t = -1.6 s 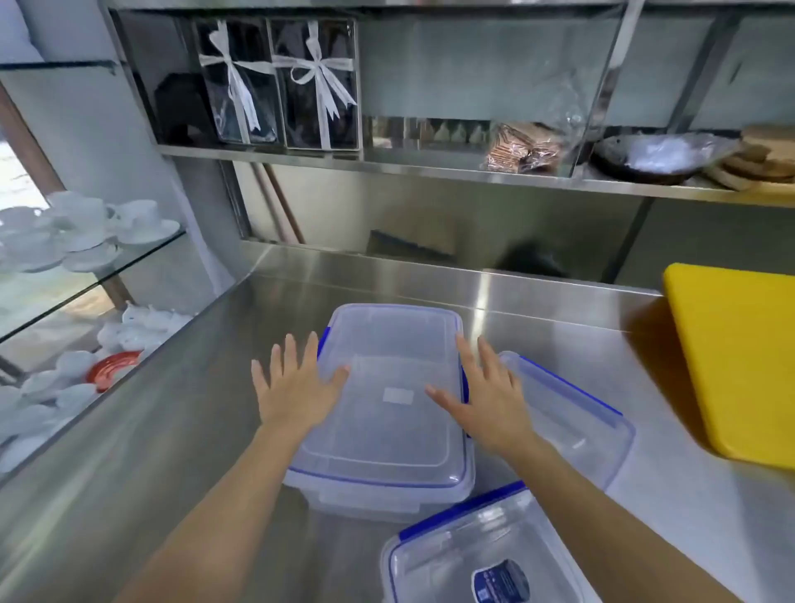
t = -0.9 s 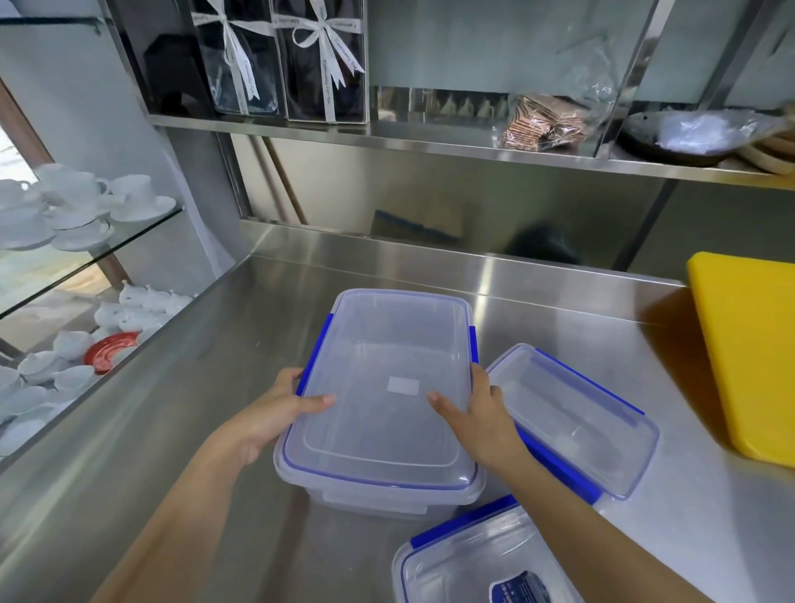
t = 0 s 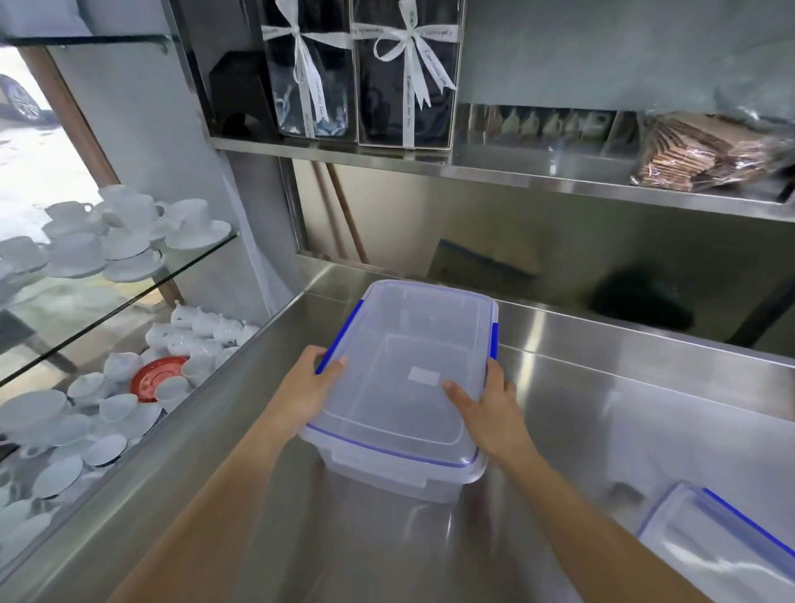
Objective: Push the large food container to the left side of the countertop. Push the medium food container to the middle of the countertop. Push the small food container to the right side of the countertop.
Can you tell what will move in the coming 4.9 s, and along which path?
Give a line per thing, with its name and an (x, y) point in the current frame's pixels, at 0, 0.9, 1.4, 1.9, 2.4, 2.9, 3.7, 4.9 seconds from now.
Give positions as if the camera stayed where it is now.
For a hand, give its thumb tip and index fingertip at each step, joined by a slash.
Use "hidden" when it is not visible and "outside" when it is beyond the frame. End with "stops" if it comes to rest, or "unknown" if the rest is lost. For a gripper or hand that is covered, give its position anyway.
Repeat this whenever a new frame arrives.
large clear food container with blue clips: (405, 380) (381, 362) stops
small plain clear food container with blue clips: (723, 553) (723, 553) (714, 602) (672, 555) (676, 562) (580, 440) (580, 394) (579, 397)
left hand: (345, 353)/(338, 360) (512, 378)/(471, 325) outside/(608, 536) (649, 517)/(626, 512) (708, 591)/(607, 504) (603, 477)/(540, 417) (596, 433)/(549, 371) outside/(534, 595)
right hand: (445, 375)/(477, 356) (526, 395)/(565, 356) (743, 562)/(775, 506) (731, 542)/(794, 531) (747, 557)/(767, 532) (643, 470)/(654, 439) (632, 420)/(665, 403) outside

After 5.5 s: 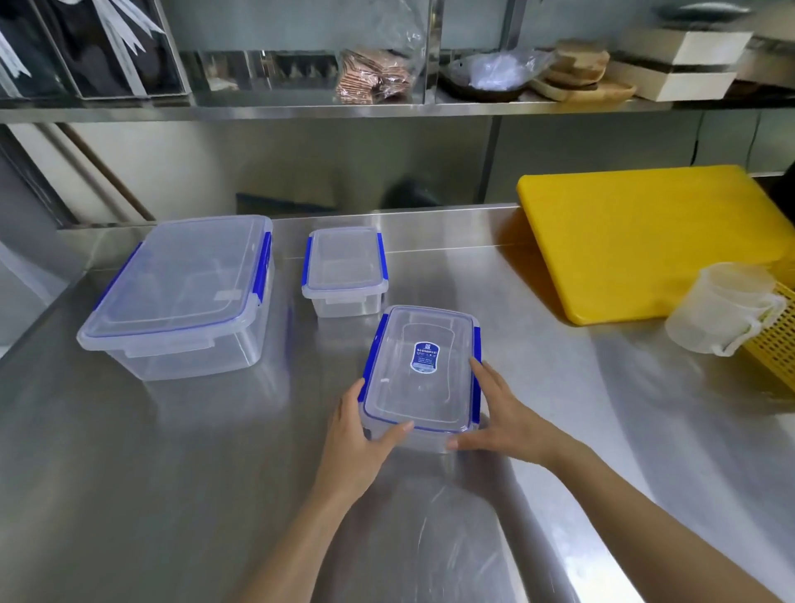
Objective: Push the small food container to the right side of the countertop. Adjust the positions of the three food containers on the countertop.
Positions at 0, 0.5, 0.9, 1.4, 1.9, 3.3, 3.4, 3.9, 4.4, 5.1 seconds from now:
small plain clear food container with blue clips: (344, 267) (344, 267) (344, 267) (344, 267) (344, 267) (348, 257) (349, 259) (374, 257) (380, 256) (373, 253)
clear food container with blue label: (422, 374) (446, 330) (440, 278) (432, 257) (490, 253) (503, 257) stops
left hand: (410, 423)/(372, 376) (432, 375)/(402, 341) (424, 309)/(407, 289) (421, 287)/(402, 272) (482, 280)/(468, 267) (334, 272)/(316, 266) (335, 273)/(317, 266) (362, 272)/(342, 266) (367, 271)/(336, 265) (156, 287)/(103, 292)
right hand: (437, 440)/(452, 352) (478, 371)/(480, 331) (463, 309)/(465, 278) (443, 276)/(460, 257) (510, 270)/(530, 252) (354, 285)/(372, 246) (355, 286)/(373, 250) (384, 286)/(400, 255) (389, 284)/(405, 254) (233, 298)/(254, 256)

